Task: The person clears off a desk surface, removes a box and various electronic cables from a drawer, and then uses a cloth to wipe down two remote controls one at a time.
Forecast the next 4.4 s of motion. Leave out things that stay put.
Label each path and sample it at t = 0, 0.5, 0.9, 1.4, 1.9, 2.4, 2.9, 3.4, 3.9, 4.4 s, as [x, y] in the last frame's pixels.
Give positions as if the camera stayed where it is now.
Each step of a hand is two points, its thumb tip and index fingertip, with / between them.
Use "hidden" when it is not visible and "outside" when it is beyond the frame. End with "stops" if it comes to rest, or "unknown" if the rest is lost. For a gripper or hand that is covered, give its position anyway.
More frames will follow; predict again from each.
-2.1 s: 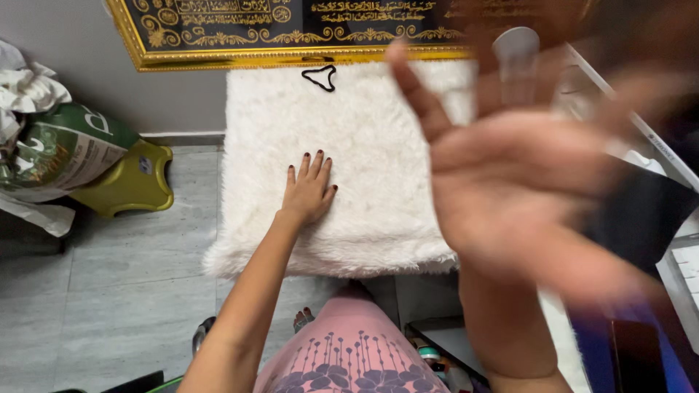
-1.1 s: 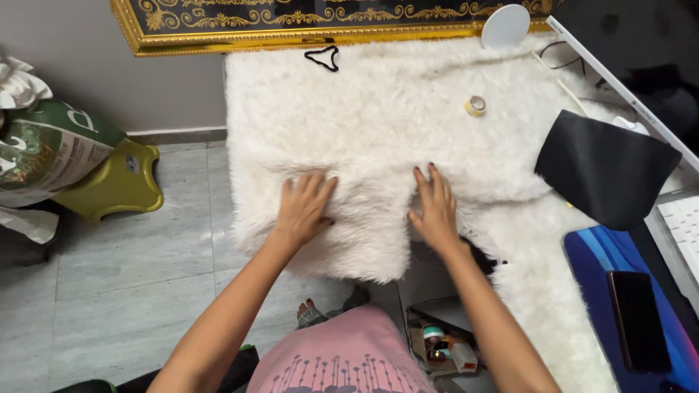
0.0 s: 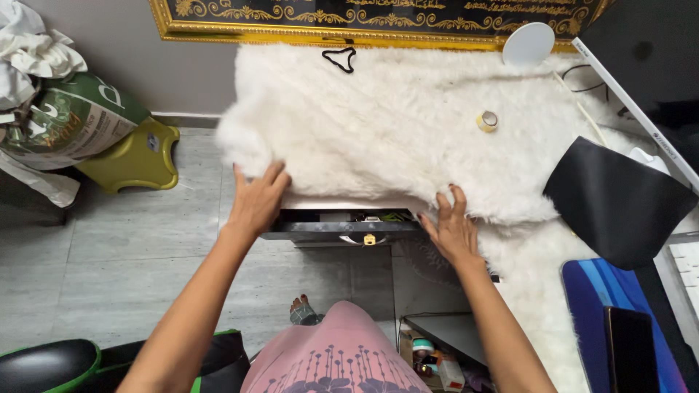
desk drawer with dark front: [349, 227] [349, 227] [351, 231] [365, 263] [371, 278] stops
tangled bundle of cables: [391, 216] [391, 216] [391, 216] [391, 216] [386, 270] [388, 273] [396, 271] [399, 272] [404, 274] [420, 274]
left hand: [272, 185]/[285, 180] [269, 219]/[283, 206] [334, 252]/[329, 226] [334, 302]/[328, 287] [323, 261]/[316, 248] [359, 263]/[343, 249] [371, 270]/[359, 250] [384, 276]/[367, 255] [387, 280]/[380, 248] [407, 281]/[409, 256]
right hand: [427, 217]/[442, 195] [450, 215]/[446, 194] [401, 265]/[391, 236] [399, 270]/[421, 240] [377, 268]/[413, 233] [380, 278]/[406, 238] [383, 279]/[411, 236] [388, 278]/[409, 234] [396, 277]/[415, 242] [421, 280]/[433, 238]

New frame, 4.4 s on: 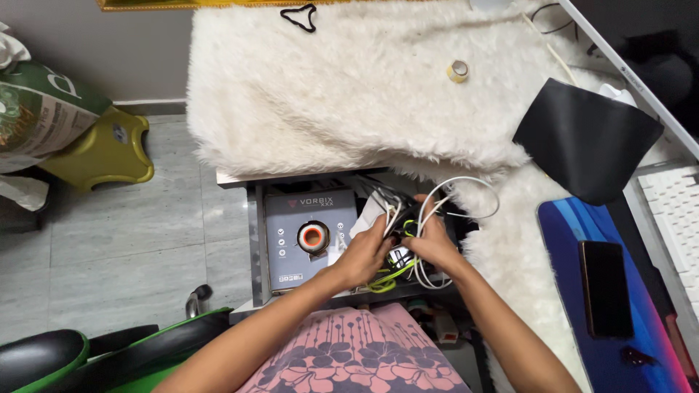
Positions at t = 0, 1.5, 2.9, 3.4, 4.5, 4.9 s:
tangled bundle of cables: [402, 235] outside [438, 40] stops
white folded paper booklet: [371, 213] [371, 213] [371, 213] [268, 136] [258, 130] [258, 130]
right hand: [406, 241]/[415, 199] outside [447, 61]/[450, 63] [321, 172]/[312, 153] [405, 267]/[411, 260] [398, 273]/[405, 265]

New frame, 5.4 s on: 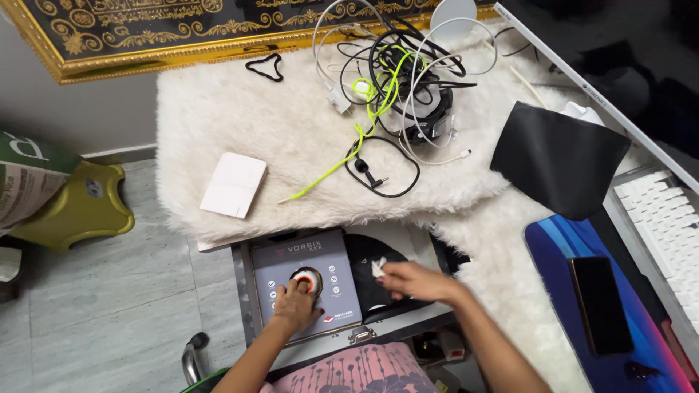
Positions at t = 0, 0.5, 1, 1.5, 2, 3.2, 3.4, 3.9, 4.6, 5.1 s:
small coiled white cable: [380, 269] [447, 156] stops
grey Vorbix cardboard box: [306, 284] [308, 277] [313, 312] [196, 302] [207, 150] [247, 147] [252, 150] [196, 159] [155, 161] [176, 163]
black remote with colored buttons: [391, 311] [391, 311] [391, 311] [391, 311] [391, 311] [391, 311] [391, 311] [381, 293] [450, 195] [466, 133]
black apple-shaped mouse pad: [369, 267] [369, 267] [369, 267] [369, 267] [356, 277] [302, 291] [304, 295] [309, 290] stops
left hand: [321, 312]/[309, 299] [324, 282]/[311, 291] [331, 311]/[307, 330] [197, 380]/[152, 343] [238, 159]/[198, 164] [283, 150]/[242, 160] [288, 152]/[248, 159] [208, 137]/[182, 154] [148, 129]/[135, 154] [173, 131]/[159, 156]
right hand: [383, 279]/[388, 285] [441, 156]/[447, 149] [408, 210]/[406, 202] [312, 266]/[307, 252] [355, 241]/[357, 225] [311, 263]/[313, 247] [289, 255]/[299, 234] [371, 307]/[366, 273] [456, 206]/[461, 186] [467, 146]/[478, 129]

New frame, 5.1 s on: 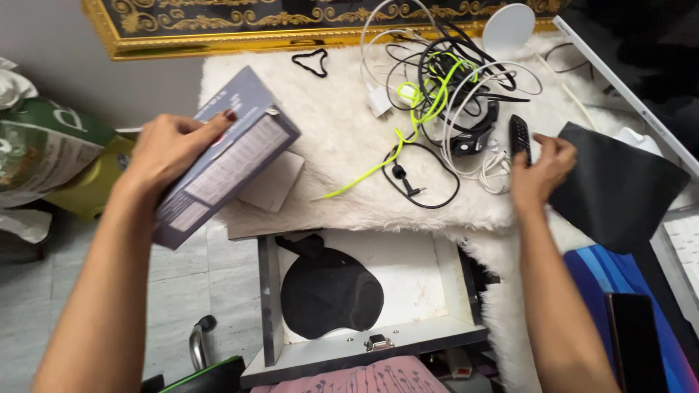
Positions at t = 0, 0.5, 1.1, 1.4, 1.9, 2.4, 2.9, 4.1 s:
white folded paper booklet: [273, 182] [259, 180] [279, 178] [470, 106] [539, 134] [534, 116] [526, 122] [526, 122]
grey Vorbix cardboard box: [222, 153] [192, 151] [196, 139] [257, 114] [295, 138] stops
left hand: [228, 122]/[207, 145] [187, 110]/[172, 141] [194, 110]/[175, 138] [293, 105]/[254, 114] [330, 151]/[303, 158] [323, 148]/[311, 136] [321, 161]/[308, 145] [309, 274]/[297, 251]
right hand: [516, 160]/[530, 144] [291, 196]/[289, 173] [291, 179]/[305, 141] [487, 124]/[491, 120] [546, 142]/[543, 134] [543, 138]/[531, 133] [532, 157]/[515, 158] [344, 234]/[344, 230]

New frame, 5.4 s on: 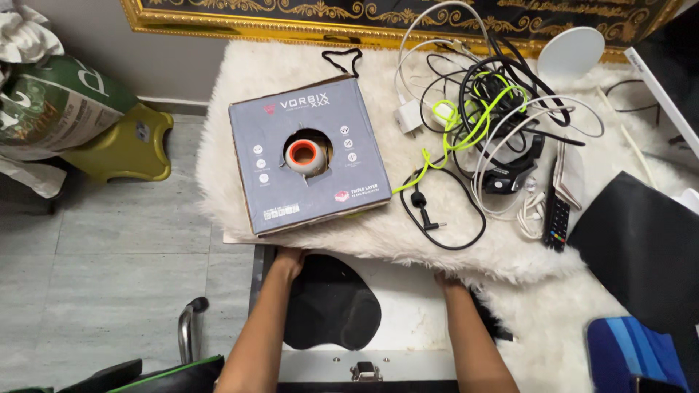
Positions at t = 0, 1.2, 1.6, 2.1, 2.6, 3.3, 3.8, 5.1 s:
black handset with display: hidden hidden hidden hidden hidden hidden [346, 296] [303, 287]
left hand: [306, 229]/[306, 222] [337, 229]/[331, 214] [342, 231]/[334, 215] [332, 229]/[323, 213] [322, 229]/[311, 212] [335, 274]/[335, 259] [334, 328]/[333, 318] [304, 308]/[305, 290]
right hand: [436, 246]/[440, 238] [397, 218]/[416, 190] [391, 224]/[407, 196] [366, 237]/[376, 211] [365, 237]/[374, 214] [360, 237]/[369, 218] [357, 234]/[367, 218] [326, 229]/[335, 225]

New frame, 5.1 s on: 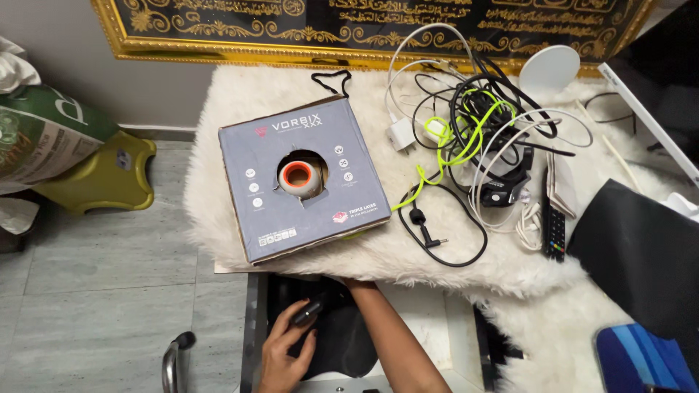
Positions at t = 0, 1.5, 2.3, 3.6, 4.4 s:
black apple-shaped mouse pad: [333, 336] [333, 336] [333, 336] [368, 328] [364, 331]
black handset with display: [309, 312] [398, 342] [613, 195] [579, 211] [579, 211]
small black oblong device: [280, 295] [280, 295] [280, 295] [322, 305] [298, 358]
left hand: [312, 334]/[313, 315] [381, 333]/[379, 326] [441, 317]/[457, 308] [298, 317]/[312, 282] [307, 313]/[284, 293]
right hand: [326, 249]/[335, 245] [425, 321]/[403, 319] [600, 219]/[632, 204] [401, 327]/[396, 288] [387, 296]/[388, 275]

